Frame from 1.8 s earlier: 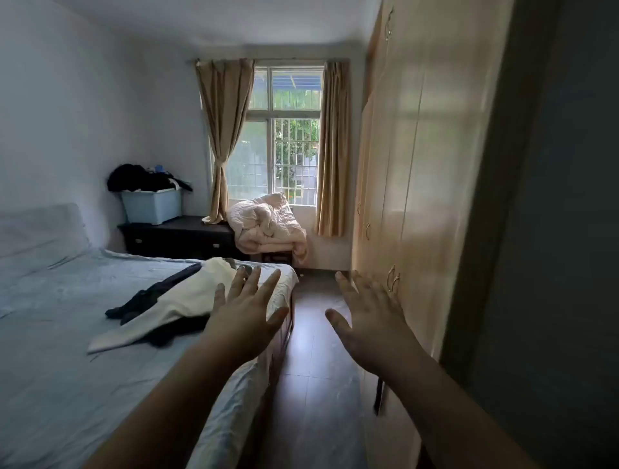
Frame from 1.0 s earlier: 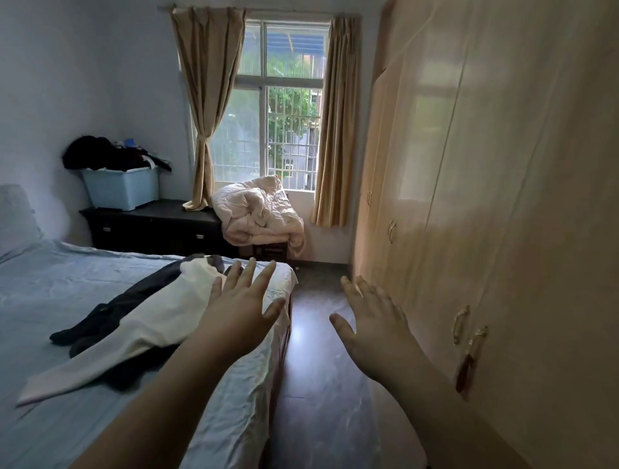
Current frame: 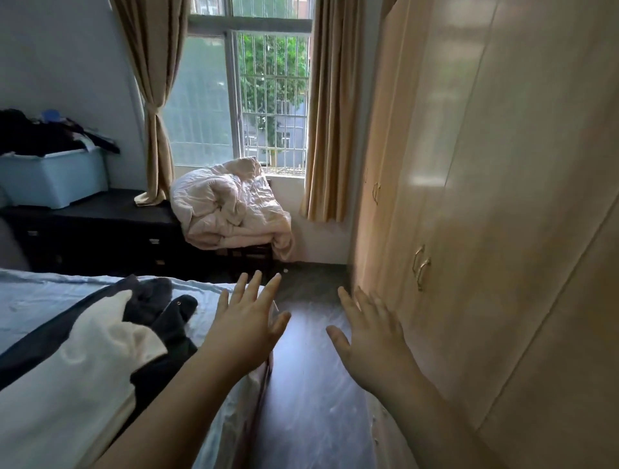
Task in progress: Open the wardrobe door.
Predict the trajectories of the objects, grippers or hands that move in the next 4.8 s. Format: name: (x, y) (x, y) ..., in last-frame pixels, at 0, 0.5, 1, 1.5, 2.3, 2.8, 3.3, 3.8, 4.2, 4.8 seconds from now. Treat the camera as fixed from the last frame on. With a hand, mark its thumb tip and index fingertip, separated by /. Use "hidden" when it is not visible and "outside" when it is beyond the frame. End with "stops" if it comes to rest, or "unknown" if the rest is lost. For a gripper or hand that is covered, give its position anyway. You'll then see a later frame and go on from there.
light wooden wardrobe door with brass handle: (398, 162) (398, 162) (398, 162) (398, 162) (398, 162) (398, 162) (398, 162) (382, 172) (355, 178) (346, 189)
left hand: (286, 306)/(276, 268) (287, 222)/(281, 205) (314, 200)/(310, 189) (326, 188)/(324, 181) (354, 188)/(359, 184) (361, 193)/(371, 191) (359, 191)/(370, 187) (348, 188)/(358, 182) (326, 190)/(338, 187) (309, 205)/(320, 200)
right hand: (329, 320)/(343, 283) (316, 226)/(326, 213) (331, 204)/(339, 197) (341, 192)/(347, 187) (354, 193)/(363, 191) (357, 196)/(369, 194) (368, 192)/(377, 191) (359, 191)/(371, 191) (328, 199)/(334, 198) (301, 215)/(308, 213)

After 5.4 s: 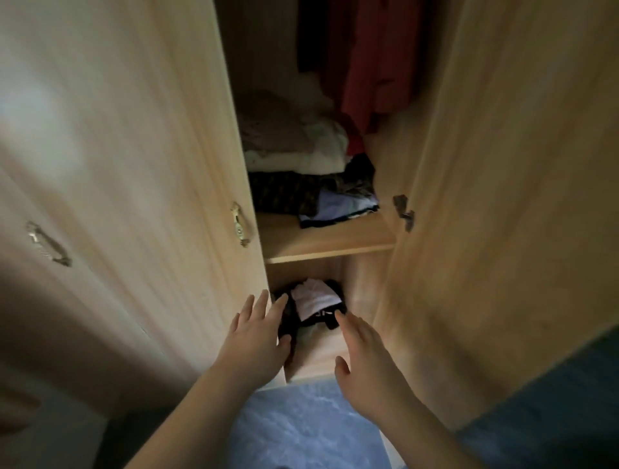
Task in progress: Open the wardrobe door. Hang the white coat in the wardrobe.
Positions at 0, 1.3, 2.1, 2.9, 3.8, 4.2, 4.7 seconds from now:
light wooden wardrobe door with brass handle: (145, 174) (14, 236) outside outside stops
left hand: (288, 327)/(282, 286) (143, 380)/(118, 363) outside outside unknown
right hand: (338, 353)/(340, 307) outside/(243, 420) outside outside unknown

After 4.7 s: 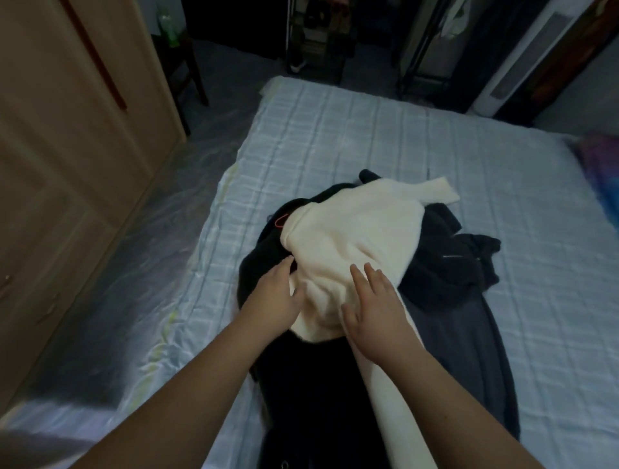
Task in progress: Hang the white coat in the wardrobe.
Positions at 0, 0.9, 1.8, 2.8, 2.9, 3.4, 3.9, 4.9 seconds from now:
white coat on red hanger: (353, 242) (362, 239) outside hidden hidden hidden hidden hidden
left hand: (306, 281)/(291, 254) (318, 240)/(317, 230) unknown

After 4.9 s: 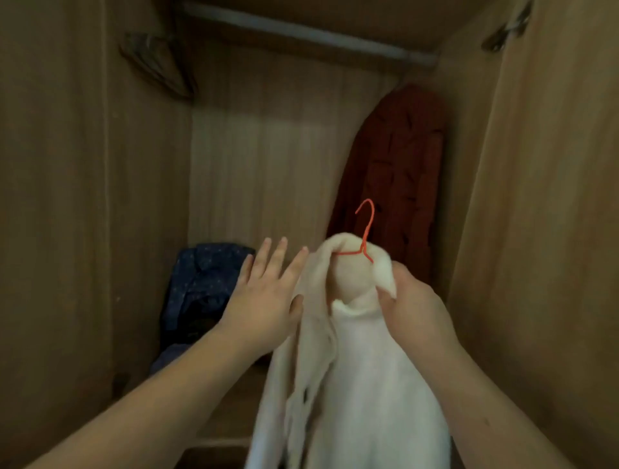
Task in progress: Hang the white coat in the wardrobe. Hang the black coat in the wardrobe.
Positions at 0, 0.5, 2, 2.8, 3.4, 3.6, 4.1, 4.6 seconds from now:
white coat on red hanger: (353, 377) (356, 221) (349, 167) (354, 210) hidden hidden hidden hidden
left hand: (303, 289)/(304, 243) (322, 155)/(324, 116) (321, 118)/(322, 85) (369, 381)/(371, 343) unknown
right hand: (380, 282)/(378, 266) (388, 144)/(390, 135) (362, 101)/(376, 82) (397, 389)/(421, 360) unknown

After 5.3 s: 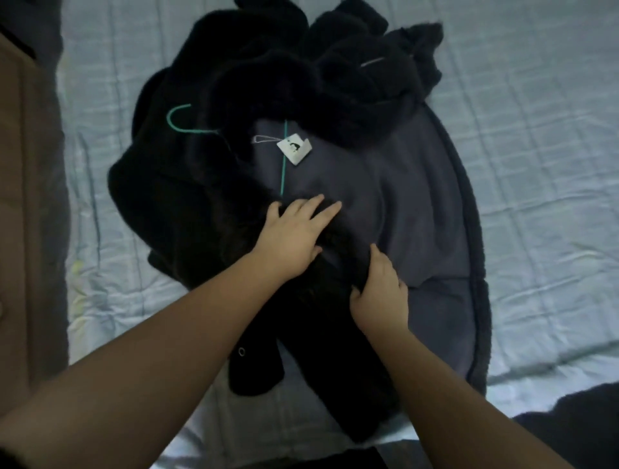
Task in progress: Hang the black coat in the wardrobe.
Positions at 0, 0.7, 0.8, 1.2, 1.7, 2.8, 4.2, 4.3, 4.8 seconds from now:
black fur-collared coat on green hanger: (348, 222) (353, 207) (353, 195) (355, 191) (353, 201) (353, 167) (316, 161) (324, 155) (326, 162)
left hand: (318, 246)/(335, 199) (292, 164)/(297, 135) (294, 142)/(292, 118) (322, 176)/(332, 115) (304, 199)/(322, 159) (340, 135)/(348, 106) (261, 148)/(276, 116) (265, 145)/(281, 111) (261, 152)/(269, 105)
right hand: (357, 288)/(372, 247) (434, 216)/(425, 209) (447, 164)/(441, 156) (380, 212)/(386, 182) (410, 239)/(420, 210) (383, 149)/(385, 145) (375, 129)/(369, 104) (389, 124)/(385, 94) (365, 154)/(372, 121)

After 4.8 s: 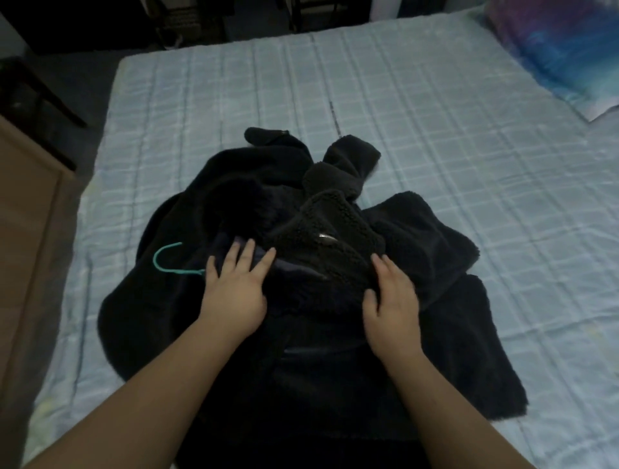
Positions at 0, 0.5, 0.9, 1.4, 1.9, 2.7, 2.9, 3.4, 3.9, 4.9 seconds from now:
black fur-collared coat on green hanger: (329, 305) (299, 324) (293, 316) (260, 332) outside hidden hidden hidden hidden hidden
left hand: (260, 287)/(271, 242) (182, 333)/(180, 291) (123, 382)/(121, 332) (107, 364)/(101, 310) outside unknown
right hand: (370, 290)/(375, 257) (208, 324)/(244, 287) (196, 336)/(226, 303) (176, 340)/(176, 304) outside unknown

